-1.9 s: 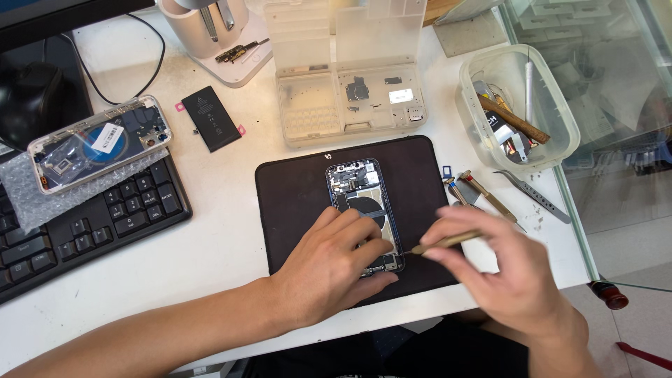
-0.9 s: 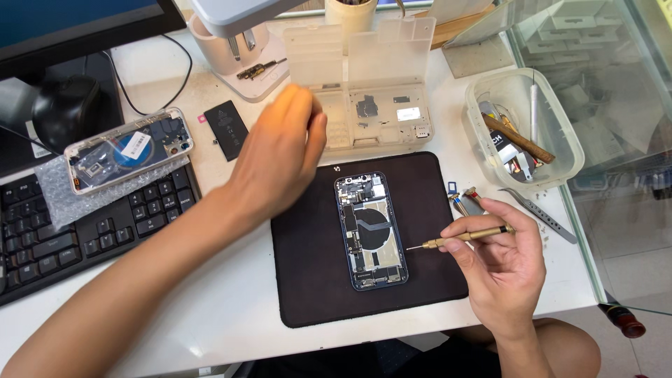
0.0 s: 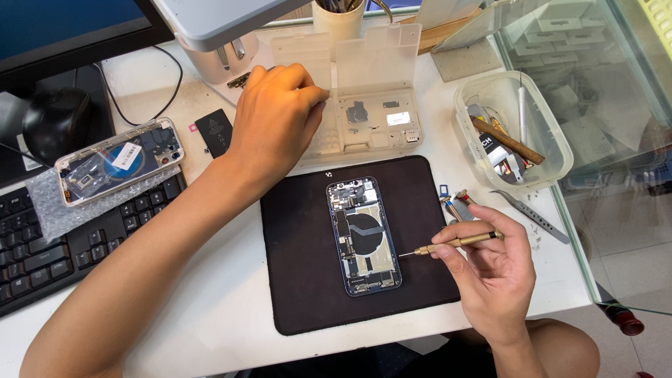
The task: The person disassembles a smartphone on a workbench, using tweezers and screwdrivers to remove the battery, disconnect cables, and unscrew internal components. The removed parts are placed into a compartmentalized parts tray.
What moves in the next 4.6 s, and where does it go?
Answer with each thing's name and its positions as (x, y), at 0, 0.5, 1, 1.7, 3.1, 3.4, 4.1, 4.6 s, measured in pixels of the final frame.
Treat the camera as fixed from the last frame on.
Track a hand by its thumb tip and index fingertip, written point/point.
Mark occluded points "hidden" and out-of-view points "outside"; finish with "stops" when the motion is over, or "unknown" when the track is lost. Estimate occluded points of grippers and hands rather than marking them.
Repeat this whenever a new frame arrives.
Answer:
brass screwdriver with black band: (456, 244) (456, 244) (456, 244) (450, 276) (405, 286) (406, 286) stops
left hand: (319, 108)/(322, 102) (323, 123)/(318, 122) (323, 122)/(320, 119) (369, 281)/(372, 254) (382, 297)/(376, 281) (379, 296)/(372, 285) (385, 299)/(378, 279) (385, 300)/(379, 278)
right hand: (444, 249)/(473, 208) (444, 248)/(473, 207) (442, 249)/(471, 208) (436, 279)/(476, 246) (411, 308)/(423, 300) (422, 310)/(396, 283) (412, 306)/(392, 255) (413, 302)/(393, 249)

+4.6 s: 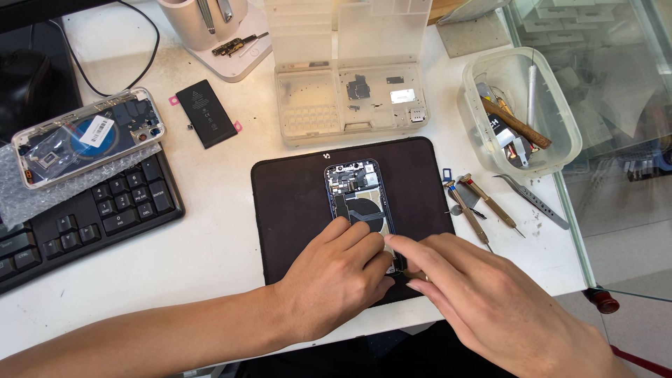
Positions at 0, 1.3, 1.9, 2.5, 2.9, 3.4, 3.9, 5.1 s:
brass screwdriver with black band: (414, 275) (476, 231) (480, 233) (478, 233) (477, 233) (480, 242) (479, 240) (474, 235)
small black phone speaker module: (383, 270) (383, 270) (383, 270) (383, 270) (383, 270) hidden hidden (245, 120)
left hand: (386, 291)/(381, 268) (325, 117)/(321, 113) (311, 97)/(318, 95) (306, 115)/(314, 111) (311, 109)/(322, 101) (379, 284)/(373, 242) (388, 293)/(383, 269) (236, 113)/(237, 104)
right hand: (416, 293)/(396, 238) (465, 237)/(498, 194) (467, 238)/(500, 195) (466, 238)/(498, 196) (464, 238)/(495, 196) (489, 234)/(512, 189) (484, 232)/(508, 189) (480, 228)/(503, 185)

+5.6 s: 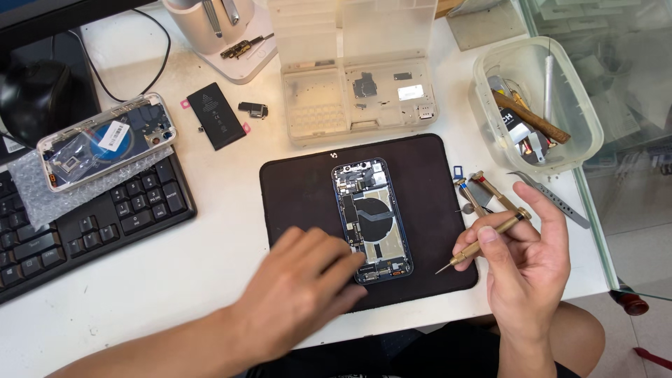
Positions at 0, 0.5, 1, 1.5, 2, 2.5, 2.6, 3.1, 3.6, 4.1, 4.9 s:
brass screwdriver with black band: (485, 240) (477, 238) (469, 233) (473, 225) (457, 221) (458, 213) (456, 210) (462, 201) stops
left hand: (358, 294)/(357, 263) (371, 293)/(370, 266) (366, 296)/(364, 263) (360, 297)/(354, 259) (365, 298)/(365, 261) (363, 299)/(365, 263) (363, 299)/(364, 262) (364, 297)/(365, 266) (364, 298)/(369, 268) (365, 293)/(362, 269) (367, 281)/(368, 267)
right hand: (487, 229)/(517, 186) (476, 231)/(508, 187) (479, 229)/(511, 186) (467, 231)/(493, 183) (447, 231)/(451, 190) (450, 217)/(456, 185) (450, 216)/(456, 184) (452, 217)/(459, 186) stops

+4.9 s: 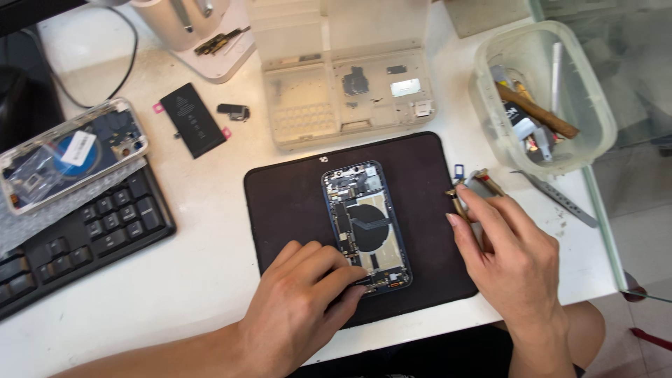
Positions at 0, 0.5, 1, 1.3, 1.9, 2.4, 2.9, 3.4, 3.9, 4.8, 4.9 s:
brass screwdriver with blue band: (471, 199) (471, 199) (547, 263) (423, 261) (371, 280) hidden hidden hidden hidden (427, 259) (467, 240)
left hand: (361, 294)/(361, 279) (360, 292)/(361, 274) (360, 305)/(362, 276) (359, 307)/(360, 282) (356, 308)/(358, 284) (355, 304)/(351, 285) (354, 303)/(348, 288) (348, 302)/(346, 287) (354, 313)/(346, 296) (353, 311)/(351, 280) (352, 307)/(352, 279)
right hand: (453, 218)/(462, 188) (487, 209)/(487, 189) (562, 240)/(553, 229) (408, 269)/(452, 215) (379, 296)/(380, 279) (405, 302)/(391, 286) (391, 333)/(396, 297) (400, 304)/(371, 273) (387, 312)/(364, 266) (429, 262)/(454, 193) (460, 237)/(501, 173)

